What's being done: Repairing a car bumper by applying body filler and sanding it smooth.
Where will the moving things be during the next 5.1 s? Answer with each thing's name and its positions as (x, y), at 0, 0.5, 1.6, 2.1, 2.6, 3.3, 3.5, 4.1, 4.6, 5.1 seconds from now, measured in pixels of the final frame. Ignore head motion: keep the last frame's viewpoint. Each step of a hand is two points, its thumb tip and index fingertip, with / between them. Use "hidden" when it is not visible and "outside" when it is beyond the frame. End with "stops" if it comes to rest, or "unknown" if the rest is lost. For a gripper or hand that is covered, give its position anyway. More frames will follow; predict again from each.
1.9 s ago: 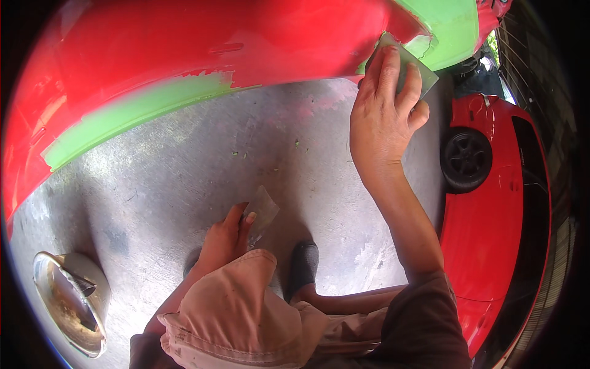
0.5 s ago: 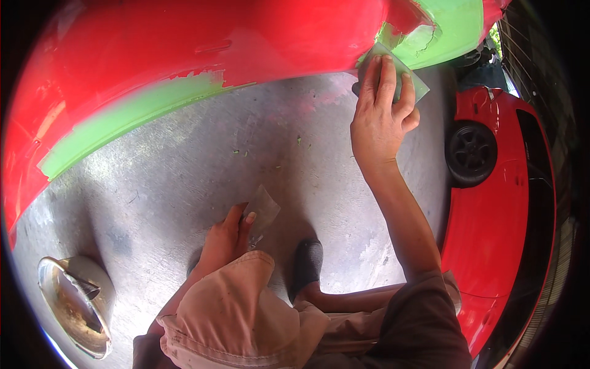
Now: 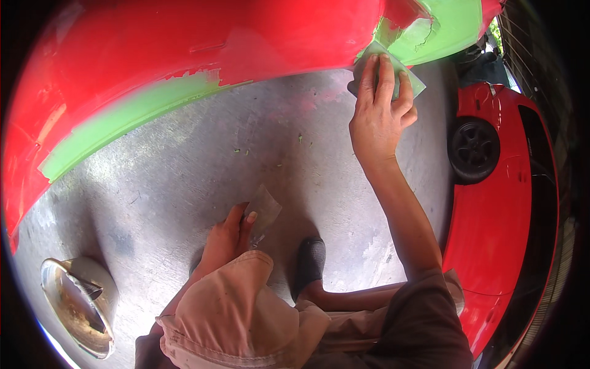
metal filler spreader: (386, 74) (382, 76) (361, 89) (310, 147) (317, 144) (387, 77) (374, 81) (369, 85) (340, 98) (299, 138)
metal filler spreader: (263, 210) (265, 211) (263, 215) (252, 194) (240, 184) (265, 208) (265, 210) (260, 197) (247, 190) (215, 176)
left hand: (252, 213)/(246, 203) (253, 212)/(246, 202) (251, 211)/(245, 200) (230, 187)/(236, 180) (204, 176)/(213, 160) (236, 199)/(244, 192) (235, 201)/(243, 192) (229, 186)/(236, 178) (219, 178)/(223, 167) (180, 158)/(183, 133)
right hand: (374, 94)/(373, 58) (372, 100)/(370, 60) (356, 120)/(355, 71) (313, 165)/(304, 130) (337, 164)/(312, 138) (370, 97)/(377, 58) (360, 102)/(370, 65) (357, 107)/(373, 74) (338, 120)/(344, 87) (319, 171)/(295, 146)

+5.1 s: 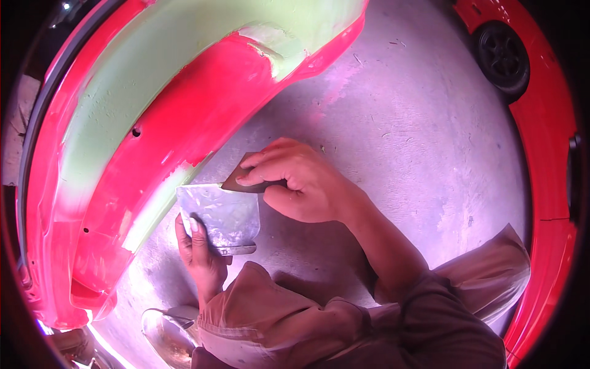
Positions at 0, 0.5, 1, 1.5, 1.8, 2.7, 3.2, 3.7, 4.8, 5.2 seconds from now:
metal filler spreader: (246, 173) (222, 199) (235, 167) (242, 182) (246, 188) (322, 40) (327, 20) (324, 18) (326, 104) (284, 169)
metal filler spreader: (221, 219) (158, 214) (199, 223) (195, 230) (178, 206) (260, 233) (274, 236) (275, 239) (270, 221) (261, 206)
left hand: (190, 217)/(192, 201) (157, 242)/(141, 220) (183, 241)/(176, 224) (160, 238)/(162, 215) (169, 227)/(162, 209) (257, 243)/(251, 232) (271, 245)/(264, 234) (273, 246)/(266, 237) (254, 227)/(257, 213) (231, 207)/(238, 186)
right hand: (277, 187)/(246, 180) (247, 153)/(206, 162) (268, 155)/(219, 127) (265, 181)/(235, 177) (289, 138)/(242, 149) (319, 78)/(287, 49) (330, 45)/(293, 32) (329, 42)/(295, 33) (365, 117)/(317, 110) (332, 190)/(270, 179)

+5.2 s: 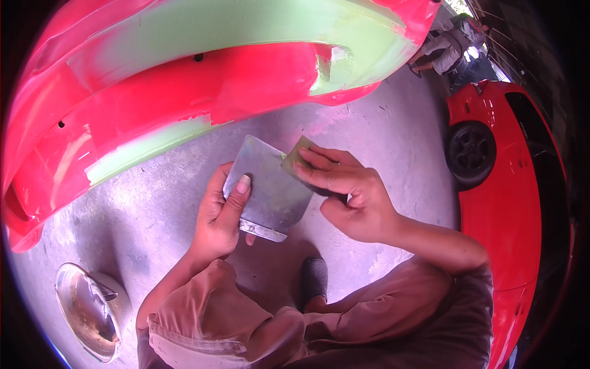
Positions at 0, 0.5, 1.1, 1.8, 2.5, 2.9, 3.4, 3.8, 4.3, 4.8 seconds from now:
metal filler spreader: (308, 164) (325, 166) (359, 134) (363, 74) (346, 122) (282, 160) (344, 148) (297, 174) (365, 91) (373, 71)
metal filler spreader: (269, 189) (253, 162) (267, 201) (255, 232) (259, 211) (248, 177) (241, 148) (261, 156) (247, 210) (244, 228)
left hand: (244, 178)/(250, 163) (231, 181)/(226, 158) (257, 215)/(259, 196) (246, 240)/(244, 227) (247, 210)/(246, 203) (240, 153)/(243, 143) (217, 148)/(211, 129) (259, 171)/(253, 142) (241, 211)/(240, 199) (237, 225)/(234, 216)
right hand: (335, 196)/(297, 167) (372, 147)/(323, 137) (390, 150)/(354, 116) (373, 93)/(352, 67) (366, 155)/(343, 115) (304, 188)/(277, 159) (366, 147)/(335, 135) (333, 155)/(288, 152) (349, 121)/(350, 81) (356, 87)/(338, 61)

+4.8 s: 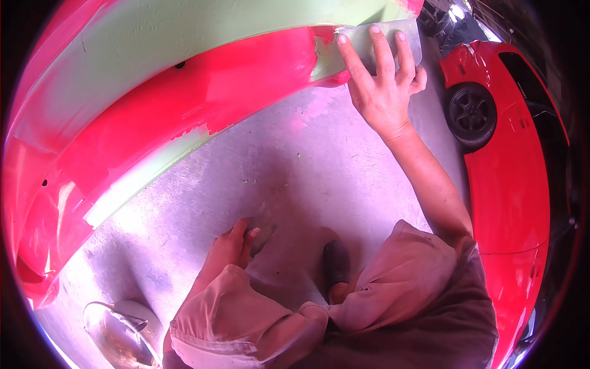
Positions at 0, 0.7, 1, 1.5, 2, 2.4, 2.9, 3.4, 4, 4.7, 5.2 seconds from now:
metal filler spreader: (378, 48) (373, 53) (371, 57) (366, 68) (328, 119) (314, 144) (368, 46) (366, 70) (312, 146) (370, 154) (381, 135)
metal filler spreader: (261, 230) (263, 228) (263, 227) (260, 228) (271, 201) (279, 184) (267, 204) (264, 202) (277, 179) (340, 145) (336, 176)
left hand: (253, 229)/(249, 219) (256, 228)/(250, 218) (254, 228)/(250, 218) (252, 227)/(247, 219) (259, 191)/(262, 184) (251, 178)/(254, 161) (242, 200)/(244, 192) (237, 194)/(240, 185) (253, 164)/(250, 148) (328, 169)/(330, 127) (332, 162)/(307, 131)
right hand: (360, 65)/(339, 40) (359, 68)/(335, 49) (358, 73)/(336, 54) (352, 82)/(334, 65) (349, 146)/(321, 128) (348, 171)/(313, 154) (367, 86)/(359, 44) (362, 97)/(360, 66) (339, 171)/(308, 146) (400, 136)/(363, 125) (396, 173)/(383, 133)

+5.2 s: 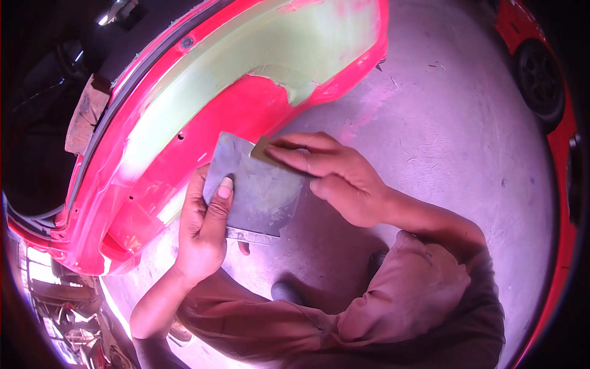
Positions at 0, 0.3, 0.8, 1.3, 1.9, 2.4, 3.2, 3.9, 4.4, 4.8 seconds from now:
metal filler spreader: (275, 153) (290, 155) (212, 178) (240, 125) (248, 93) (235, 94) (190, 176) (250, 143) (259, 112) (243, 82)
metal filler spreader: (254, 189) (221, 194) (173, 180) (187, 223) (202, 234) (202, 235) (185, 220) (185, 185) (199, 205) (192, 217)
left hand: (225, 183)/(231, 163) (186, 190)/(193, 175) (176, 194)/(161, 171) (177, 223)/(174, 216) (186, 229)/(185, 225) (187, 232)/(187, 227) (150, 206)/(155, 189) (173, 206)/(163, 184) (181, 204)/(184, 196) (179, 203)/(181, 197)
right hand: (320, 181)/(277, 151) (314, 161)/(285, 145) (231, 132)/(196, 158) (249, 119)/(239, 108) (230, 110)/(253, 77) (212, 107)/(249, 76) (232, 184)/(192, 162) (272, 146)/(258, 127) (248, 126)/(260, 94) (218, 113)/(258, 76)

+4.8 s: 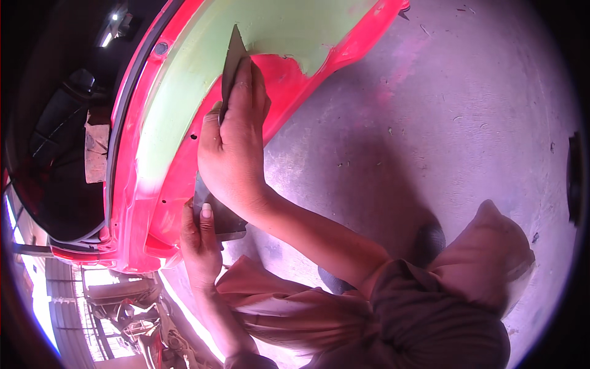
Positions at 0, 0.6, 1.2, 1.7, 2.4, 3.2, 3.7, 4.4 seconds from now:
metal filler spreader: (232, 69) (209, 73) (198, 92) (242, 123) (282, 126) (265, 155) (289, 50) (292, 22)
metal filler spreader: (219, 214) (228, 215) (233, 214) (214, 203) (214, 191) (228, 190) (237, 200) (254, 216)
left hand: (203, 204)/(207, 196) (207, 205)/(210, 197) (208, 205)/(209, 191) (194, 204)/(197, 193) (186, 201)/(192, 184) (227, 205)/(218, 187) (244, 237)/(241, 227) (252, 250)/(246, 239)
right hand: (215, 110)/(247, 58) (199, 116)/(241, 54) (187, 132)/(225, 62) (236, 157)/(249, 95) (302, 134)/(277, 128) (312, 133)/(265, 137) (303, 80)/(270, 58) (304, 46)/(272, 41)

